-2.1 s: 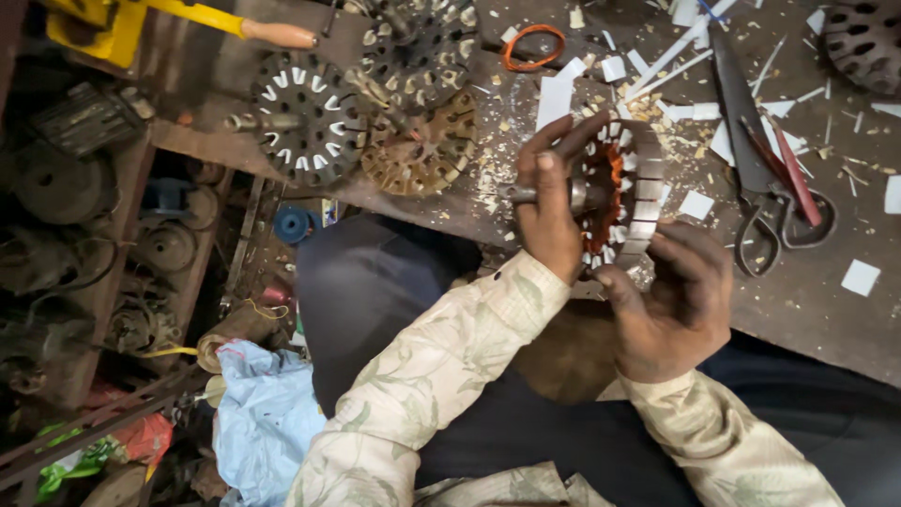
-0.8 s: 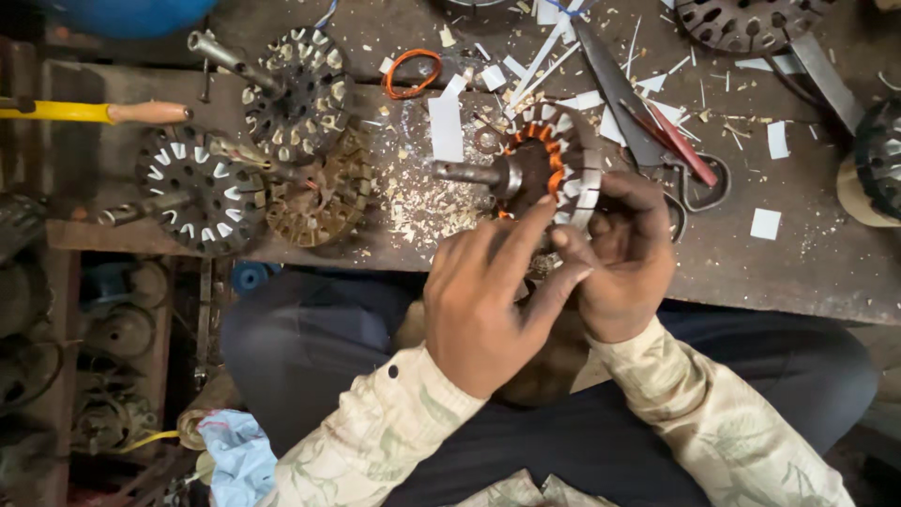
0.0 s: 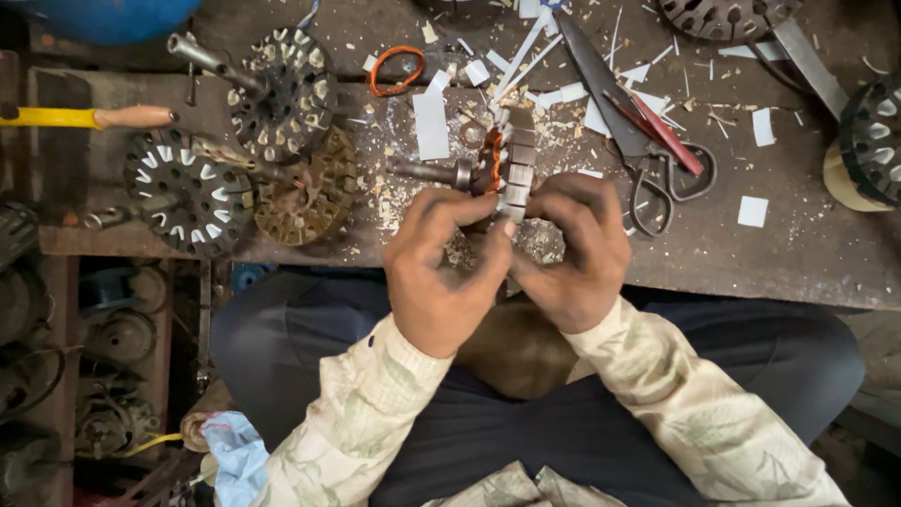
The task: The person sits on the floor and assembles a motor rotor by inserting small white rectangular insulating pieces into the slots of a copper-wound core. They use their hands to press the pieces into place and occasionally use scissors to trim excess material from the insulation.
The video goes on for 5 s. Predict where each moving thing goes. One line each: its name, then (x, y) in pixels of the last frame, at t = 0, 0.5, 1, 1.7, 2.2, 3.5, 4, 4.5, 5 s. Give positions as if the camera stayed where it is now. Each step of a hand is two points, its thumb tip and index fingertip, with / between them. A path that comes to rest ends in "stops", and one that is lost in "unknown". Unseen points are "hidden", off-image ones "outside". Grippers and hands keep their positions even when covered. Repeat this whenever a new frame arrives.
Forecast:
copper-wound motor core with shaft: (504, 172) (485, 164) (476, 166) (463, 170) stops
small white insulation square: (752, 211) (752, 211) (771, 227) (666, 247) (568, 265) (560, 263) (574, 264) (589, 265) (571, 261)
left hand: (505, 224)/(487, 201) (463, 180)/(440, 171) (436, 167)/(421, 153) (573, 260)/(564, 226) (562, 275)/(564, 257) (551, 269)/(552, 260) (575, 295)/(571, 296) (566, 274)/(561, 246) (560, 264)/(562, 253)
right hand: (507, 237)/(536, 199) (620, 206)/(635, 176) (770, 237)/(792, 206) (578, 262)/(586, 246) (594, 283)/(603, 270) (576, 280)/(583, 270) (597, 304)/(597, 305) (600, 273)/(608, 262) (595, 279)/(592, 260)

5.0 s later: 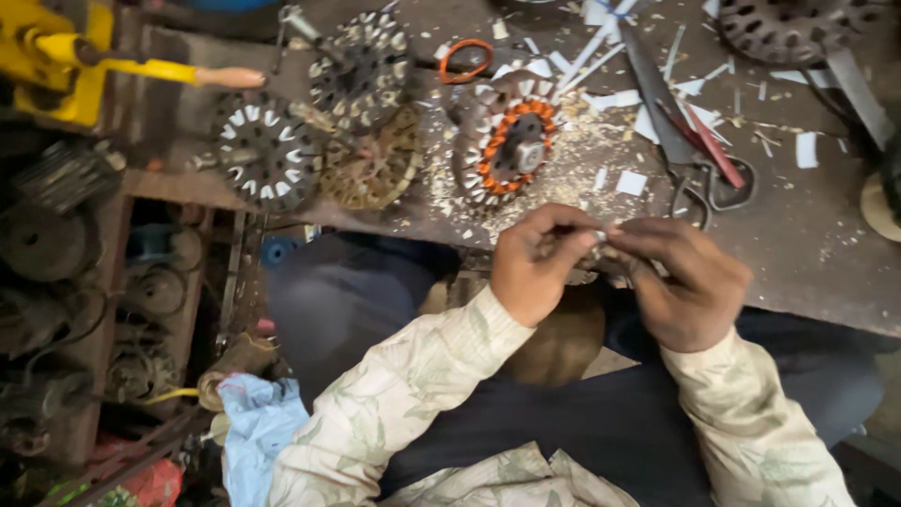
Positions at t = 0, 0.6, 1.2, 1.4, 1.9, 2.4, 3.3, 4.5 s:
small white insulation square: (600, 237) (605, 240) (593, 256) (599, 273) (618, 253) (629, 251) (612, 246) (705, 341)
left hand: (589, 237)/(592, 227) (593, 245)/(594, 232) (588, 244)/(589, 243) (598, 257)/(600, 256) (608, 242)/(602, 213) (616, 268)/(615, 249) (602, 248)/(600, 236) (608, 261)/(599, 244)
right hand: (622, 249)/(622, 228) (627, 247)/(630, 238) (608, 252)/(613, 238) (620, 272)/(618, 265) (648, 249)/(641, 239) (615, 258)/(620, 229) (617, 254)/(625, 242) (712, 341)/(728, 334)

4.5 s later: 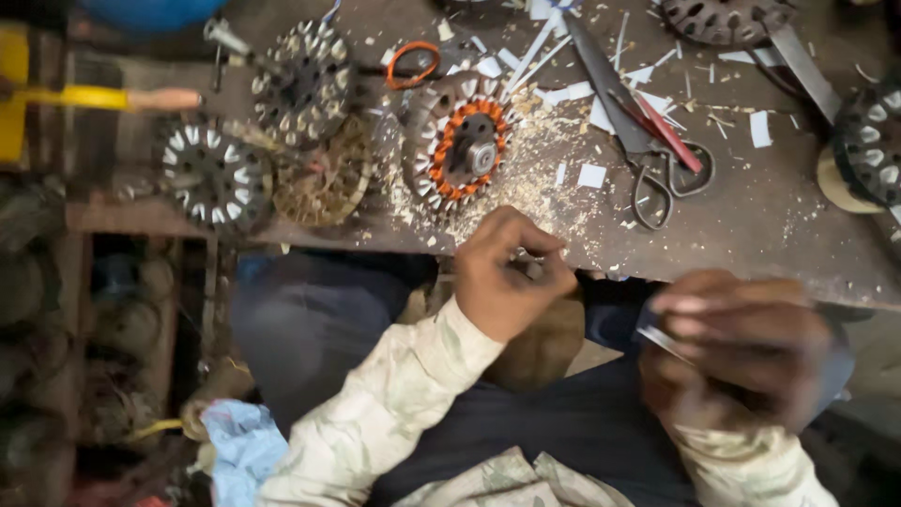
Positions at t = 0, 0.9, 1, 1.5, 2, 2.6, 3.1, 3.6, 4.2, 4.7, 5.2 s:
copper-wound motor core with shaft: (459, 144) (459, 144) (459, 144) (459, 144) (459, 144) (459, 144) (459, 144) (469, 146) (489, 160) (502, 174) (513, 176)
small white insulation square: (659, 339) (581, 227) (586, 230) (579, 230) (572, 230) (571, 249) (563, 242) (578, 191) (508, 165) hidden hidden
left hand: (566, 261)/(554, 246) (568, 253)/(573, 231) (568, 250)/(569, 237) (561, 238)/(560, 237) (554, 241)/(551, 229) (561, 249)/(564, 233) (527, 237)/(535, 220) (450, 152)/(434, 92) (510, 224)/(474, 140) (521, 246)/(489, 163) (533, 246)/(499, 162)
right hand: (664, 339)/(680, 330) (597, 234)/(591, 222) (587, 245)/(616, 187) (559, 239)/(582, 236) (574, 260)/(587, 221) (575, 278)/(585, 251) (576, 259)/(583, 229) (587, 209)/(595, 185) (517, 177)/(528, 162) (526, 190)/(533, 172) (543, 196)/(547, 181)

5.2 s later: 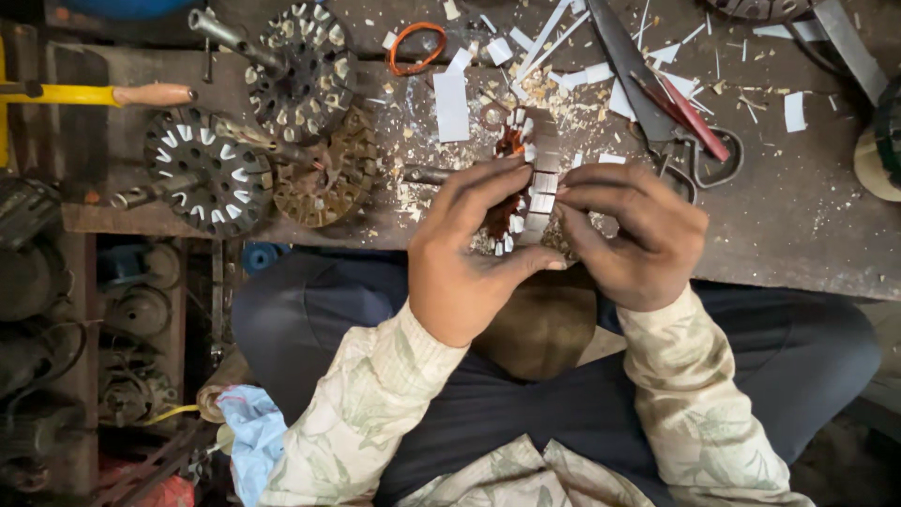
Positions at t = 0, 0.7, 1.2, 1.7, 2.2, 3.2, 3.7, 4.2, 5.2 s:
copper-wound motor core with shaft: (532, 180) (527, 177) (522, 176) (535, 168) (556, 161) (570, 193) (556, 182) (558, 179) (568, 176)
large white insulation sheet: (649, 97) (649, 97) (649, 97) (649, 97) (649, 97) (649, 97) (649, 97) (649, 97) (677, 64)
left hand: (555, 261)/(521, 170) (566, 245)/(522, 166) (514, 208)/(515, 181) (513, 215)/(514, 165) (541, 186)/(543, 153) (526, 184)/(535, 153) (484, 173)/(487, 129) (484, 170)/(478, 130) (499, 179)/(471, 138)
right hand: (567, 205)/(573, 190) (560, 215)/(568, 177) (534, 232)/(559, 200) (541, 232)/(596, 168) (602, 175)/(615, 136) (545, 264)/(566, 255) (562, 262)/(582, 257) (725, 203)/(736, 201) (711, 76)/(720, 70)

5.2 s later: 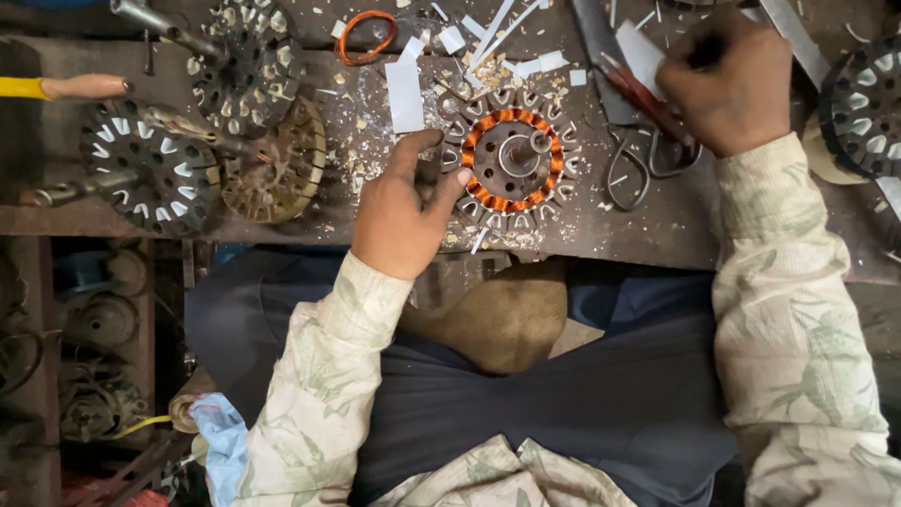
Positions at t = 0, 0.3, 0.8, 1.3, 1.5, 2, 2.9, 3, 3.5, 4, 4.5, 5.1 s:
large white insulation sheet: (641, 56) (685, 64) (463, 160) (410, 116) (409, 100) (431, 84) (473, 52) (490, 53) (689, 97) (690, 96) (687, 91) (636, 94)
large metal scissors: (622, 110) (622, 110) (622, 110) (622, 110) (622, 110) (622, 110) (660, 207) (624, 219) (613, 223) (626, 218) (625, 218) (651, 220)
red tweezers: (653, 107) (653, 107) (653, 107) (653, 107) (673, 107) (709, 88) (749, 125) stops
left hand: (464, 175)/(435, 134) (450, 159)/(417, 123) (424, 177)/(413, 152) (371, 152)/(353, 130) (373, 136)/(320, 102) (384, 9)/outside (450, 48)/(438, 34) (469, 58)/(452, 33) (605, 139)/(598, 82) (612, 140)/(606, 77) (617, 133)/(617, 70) (612, 131)/(620, 65)
right hand: (674, 68)/(683, 62) (746, 66)/(765, 46) (646, 145)/(655, 123) (646, 164)/(694, 119) (673, 149)/(694, 136) (696, 118)/(731, 100) (684, 272)/(616, 218) (650, 332)/(595, 236) (579, 341)/(589, 242) (589, 329)/(594, 242) (584, 314)/(595, 241) (614, 315)/(607, 234)

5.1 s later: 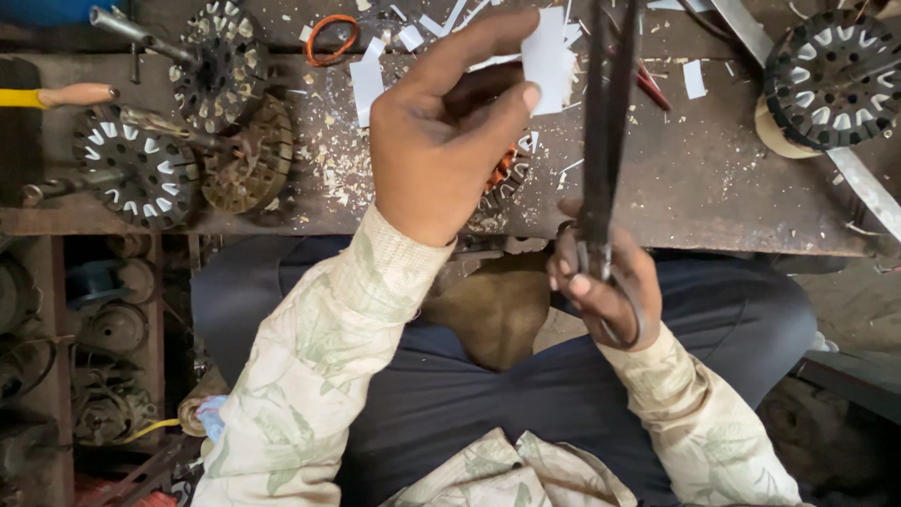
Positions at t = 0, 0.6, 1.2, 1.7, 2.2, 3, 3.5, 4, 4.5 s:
large white insulation sheet: (546, 61) (544, 55) (572, 104) (539, 78) (541, 69) (534, 74) (546, 94) (541, 93) (531, 83)
large metal scissors: (600, 190) (577, 199) (587, 198) (584, 199) (581, 206) (575, 210) (569, 209) stops
left hand: (535, 100)/(530, 36) (537, 99)/(524, 42) (556, 131)/(561, 74) (523, 93)/(526, 53) (510, 88)/(498, 36) (530, 101)/(519, 37) (538, 103)/(529, 74) (527, 98)/(529, 65) (521, 101)/(512, 58)
right hand: (571, 285)/(564, 209) (555, 300)/(553, 216) (555, 287)/(555, 216) (554, 290)/(553, 217) (548, 296)/(553, 221) (547, 299)/(548, 226) (541, 291)/(546, 226) (542, 294)/(547, 232) (542, 300)/(545, 226)

